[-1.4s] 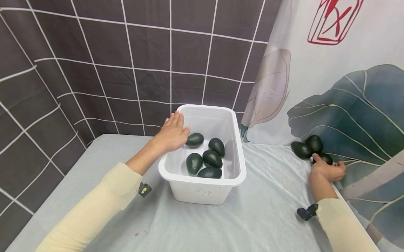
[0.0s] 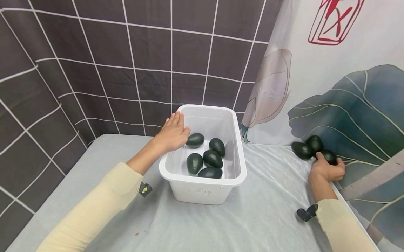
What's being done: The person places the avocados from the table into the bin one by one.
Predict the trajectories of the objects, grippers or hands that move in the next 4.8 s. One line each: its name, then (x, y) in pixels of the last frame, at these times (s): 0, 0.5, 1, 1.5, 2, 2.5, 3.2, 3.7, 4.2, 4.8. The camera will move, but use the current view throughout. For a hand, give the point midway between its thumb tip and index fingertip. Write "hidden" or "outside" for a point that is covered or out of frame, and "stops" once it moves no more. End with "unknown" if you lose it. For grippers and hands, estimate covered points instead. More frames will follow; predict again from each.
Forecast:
dark green avocado: (328, 157) (328, 153) (325, 147) (320, 141) (312, 134) (301, 129) (295, 129) (294, 129) (286, 126) (276, 119)
right hand: (333, 154) (335, 151) (332, 145) (328, 139) (320, 132) (309, 127) (303, 127) (302, 128) (294, 123) (283, 117)

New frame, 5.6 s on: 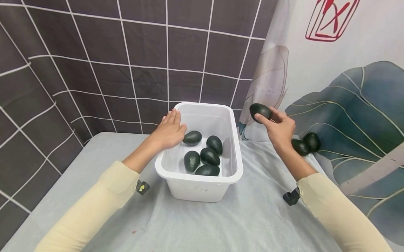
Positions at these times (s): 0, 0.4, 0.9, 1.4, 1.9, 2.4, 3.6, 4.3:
dark green avocado: (260, 113) (255, 109) (249, 107) (241, 103) (234, 103) (227, 104) (216, 131) (216, 131)
right hand: (267, 110) (261, 107) (254, 104) (246, 100) (238, 101) (231, 101) (234, 104) (237, 107)

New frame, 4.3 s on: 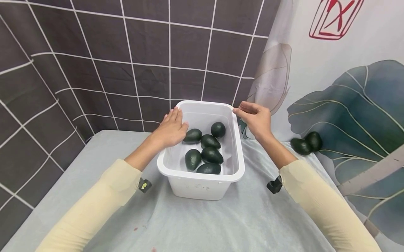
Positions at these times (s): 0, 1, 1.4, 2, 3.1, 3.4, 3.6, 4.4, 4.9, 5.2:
right hand: (240, 106) (256, 111) (263, 114) (286, 120) (306, 133) (309, 135) (311, 135) (312, 145) stops

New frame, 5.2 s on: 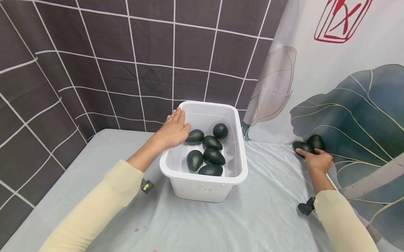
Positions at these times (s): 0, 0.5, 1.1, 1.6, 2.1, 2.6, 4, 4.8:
dark green avocado: (302, 148) (304, 144) (301, 138) (291, 133) (286, 127) (281, 121) (268, 107) (259, 102)
right hand: (314, 149) (315, 144) (311, 138) (300, 133) (294, 127) (288, 120) (274, 106) (263, 101)

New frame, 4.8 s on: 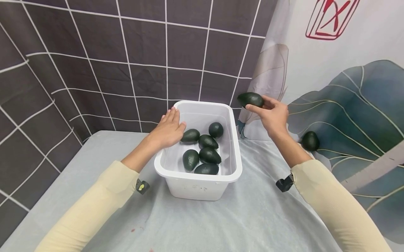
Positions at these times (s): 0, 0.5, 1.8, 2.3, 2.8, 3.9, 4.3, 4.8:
dark green avocado: (251, 100) (246, 97) (222, 99) (215, 102) (191, 149) stops
right hand: (257, 100) (251, 96) (230, 99) (223, 101) (223, 103) (237, 106) (242, 107) (246, 110)

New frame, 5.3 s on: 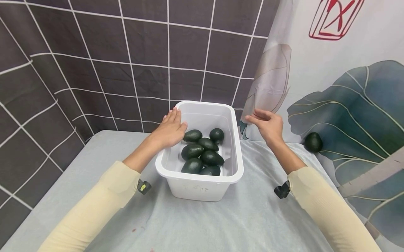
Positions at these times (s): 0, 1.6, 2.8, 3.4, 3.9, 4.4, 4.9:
right hand: (254, 113) (285, 126) (312, 135) (319, 139) (321, 145) stops

